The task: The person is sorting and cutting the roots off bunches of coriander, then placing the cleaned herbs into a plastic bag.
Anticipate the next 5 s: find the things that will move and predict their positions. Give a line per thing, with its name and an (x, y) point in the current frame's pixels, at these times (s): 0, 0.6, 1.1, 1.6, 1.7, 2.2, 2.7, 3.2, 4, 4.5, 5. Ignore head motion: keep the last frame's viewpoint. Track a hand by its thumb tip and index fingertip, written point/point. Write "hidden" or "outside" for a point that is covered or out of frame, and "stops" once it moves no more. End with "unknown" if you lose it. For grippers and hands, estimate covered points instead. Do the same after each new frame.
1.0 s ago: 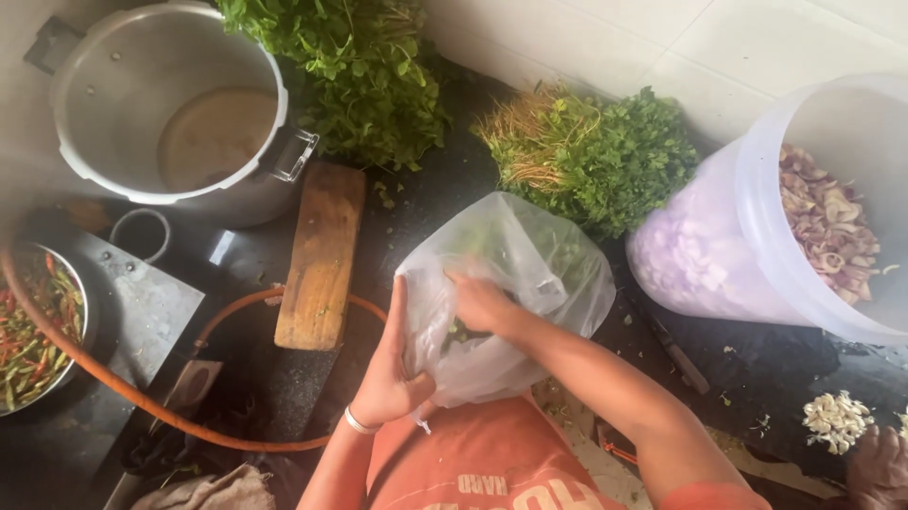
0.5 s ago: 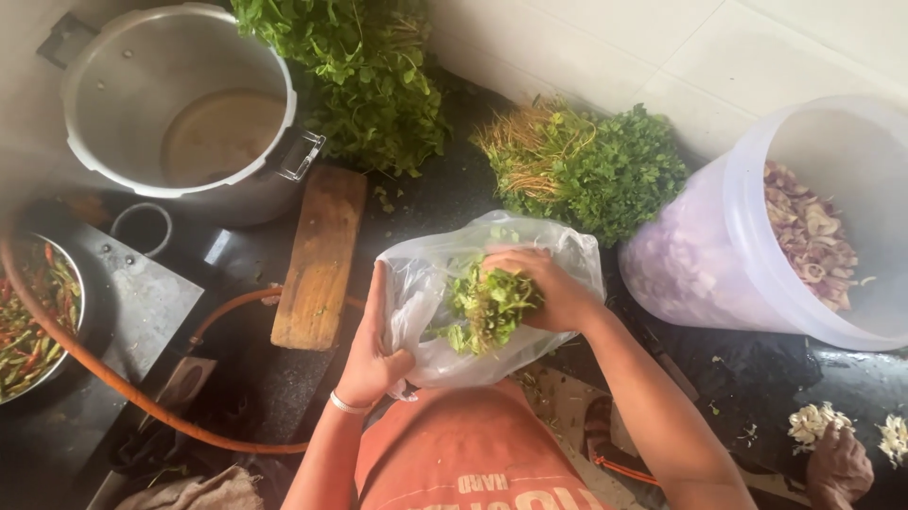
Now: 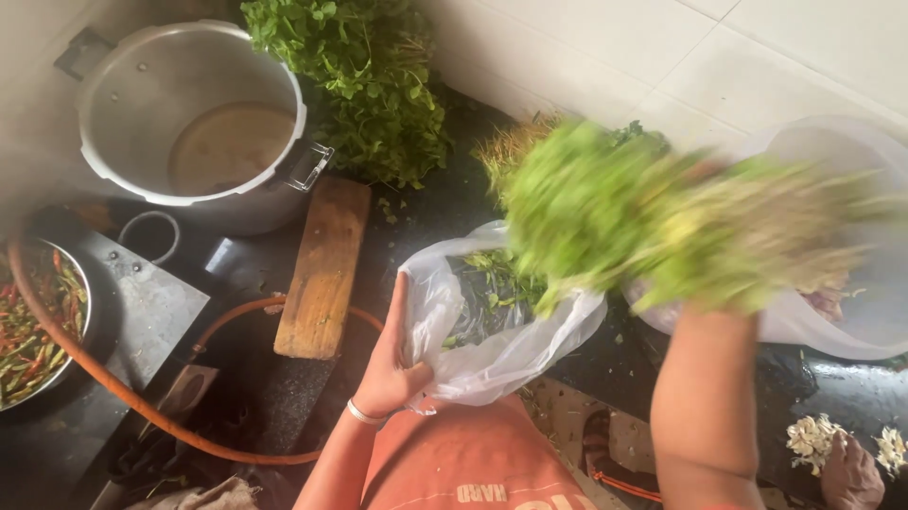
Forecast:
translucent white plastic bag: (494, 315) (492, 335) (489, 329) (497, 311) (499, 315) (482, 292) (462, 299) (245, 352) (72, 408) (140, 445) (211, 452)
bunch of leafy green herbs: (660, 220) (503, 138) (252, 245) stops
bunch of leafy green herbs: (504, 283) (509, 286) (503, 300) (510, 301) (520, 305) (524, 322) (602, 278) (647, 211) (482, 272) (477, 277) (334, 322)
left hand: (421, 370)/(405, 273) (445, 391)/(442, 302) (431, 384)/(418, 291) (432, 370)/(417, 275) (431, 369)/(416, 274) (413, 326)/(363, 240) (405, 346)/(362, 257) (126, 462)/outside outside (234, 424)/(192, 381) (262, 420)/(245, 402)
right hand: (685, 198)/(666, 184) (552, 128)/(549, 113) (413, 265)/(406, 264) (492, 275)/(497, 247) (491, 268)/(495, 250) (529, 344)/(489, 304) (666, 293)/(661, 234) (725, 232)/(698, 189) (486, 255)/(487, 234) (458, 265)/(493, 230) (299, 309)/(315, 263)

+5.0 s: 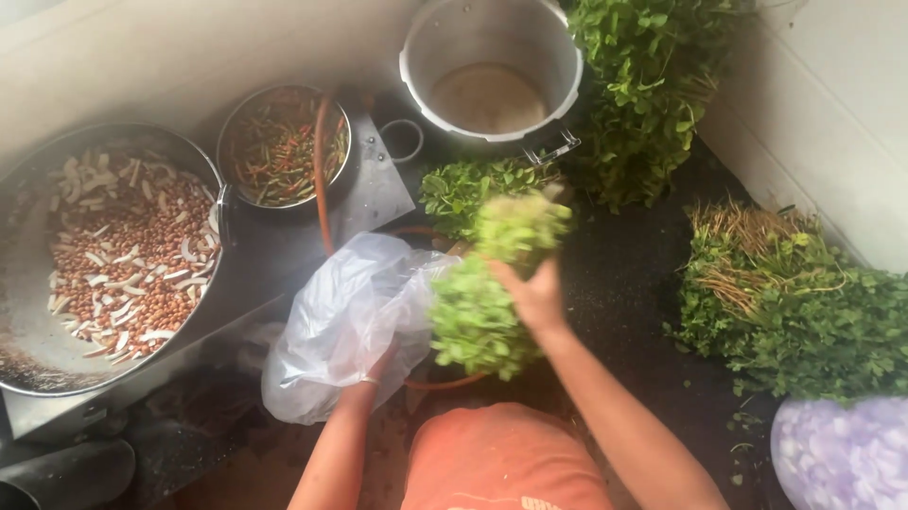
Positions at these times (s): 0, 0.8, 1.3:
translucent white plastic bag: (352, 326) (336, 306) (336, 306)
bunch of leafy green herbs: (492, 288) (410, 257) (410, 257)
left hand: (394, 327)/(389, 305) (459, 313)/(444, 305) (513, 282)/(487, 234)
right hand: (491, 262)/(520, 232) (699, 293)/(736, 271) (764, 344)/(807, 323)

